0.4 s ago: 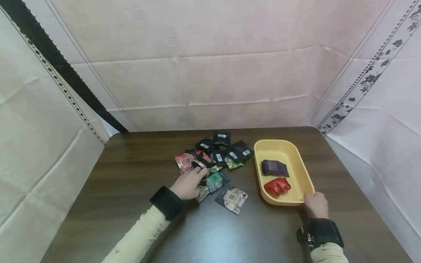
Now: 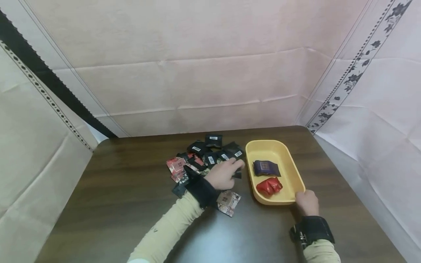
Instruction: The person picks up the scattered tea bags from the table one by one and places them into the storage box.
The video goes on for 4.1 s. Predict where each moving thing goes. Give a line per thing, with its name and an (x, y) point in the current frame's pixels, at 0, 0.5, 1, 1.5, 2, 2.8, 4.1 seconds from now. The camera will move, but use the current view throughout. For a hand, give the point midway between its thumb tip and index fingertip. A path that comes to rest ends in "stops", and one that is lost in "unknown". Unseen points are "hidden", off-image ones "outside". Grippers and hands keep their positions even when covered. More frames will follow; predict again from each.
green and black tea bag: (236, 173) (276, 176) (281, 178) (281, 178) (281, 178) (281, 178) hidden
beige and black tea bag: (227, 202) (227, 202) (227, 202) (232, 206) (229, 202) (271, 179) (281, 178)
left hand: (236, 174) (277, 175) (241, 189) (232, 209) (236, 197) (282, 179) (240, 156)

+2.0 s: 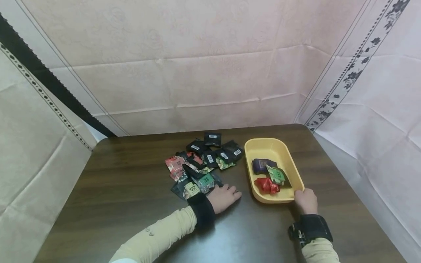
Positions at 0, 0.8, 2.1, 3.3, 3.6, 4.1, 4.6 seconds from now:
beige and black tea bag: (228, 201) (269, 178) (281, 177) stops
black tea bag with barcode: (234, 150) (234, 150) (236, 149) (268, 146) (267, 151) stops
left hand: (235, 196) (281, 178) (239, 155) (271, 155) (252, 149) (234, 158) (234, 156)

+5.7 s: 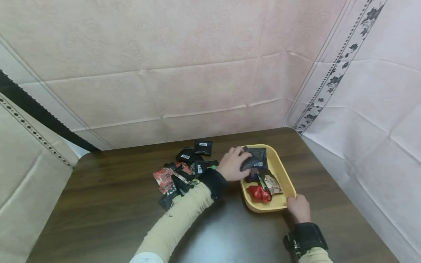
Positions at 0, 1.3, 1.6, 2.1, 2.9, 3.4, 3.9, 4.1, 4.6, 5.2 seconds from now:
black tea bag with barcode: (249, 161) (255, 178) (255, 178) (255, 178) (255, 178) hidden hidden hidden hidden hidden
green and black tea bag: (221, 177) (221, 177) (221, 172) (225, 161) (256, 172) (254, 176) stops
black tea bag with barcode: (199, 169) (199, 169) (199, 169) (199, 169) (199, 169) (199, 169) (199, 169) (228, 188) (229, 186) (259, 165)
left hand: (249, 163) (220, 173) (220, 168) (231, 160) (264, 161) (228, 172) (229, 186) (229, 188) (227, 185) (257, 167)

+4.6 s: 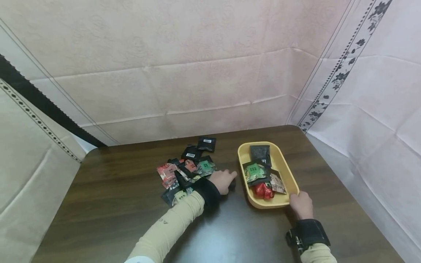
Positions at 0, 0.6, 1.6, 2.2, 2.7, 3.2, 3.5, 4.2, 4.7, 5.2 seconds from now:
black tea bag with barcode: (232, 183) (262, 162) (254, 170) (254, 170) (254, 170) (254, 170) (254, 170) hidden hidden hidden
pink and black tea bag: (168, 170) (168, 170) (168, 170) (172, 165) (166, 168) (167, 164) (195, 160) (264, 168) (255, 171) (255, 171)
left hand: (229, 182) (260, 164) (200, 159) (175, 168) (169, 170) (168, 164) (197, 160) (264, 169) (248, 167) (208, 162)

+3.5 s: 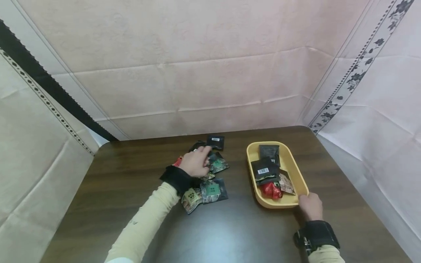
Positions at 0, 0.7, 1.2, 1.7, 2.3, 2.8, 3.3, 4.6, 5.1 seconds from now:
pink and black tea bag: (206, 159) (276, 169) (265, 172) stops
teal and black tea bag: (218, 164) (218, 164) (218, 164) (218, 164) (223, 163) (224, 161) (266, 157) (262, 159) (262, 159)
pink and black tea bag: (202, 165) (202, 165) (202, 165) (202, 165) (202, 165) (202, 165) (202, 165) (202, 165) (213, 171)
left hand: (207, 159) (275, 170) (259, 168) (218, 162) (224, 163) (231, 155) (270, 157) (211, 166) (213, 170)

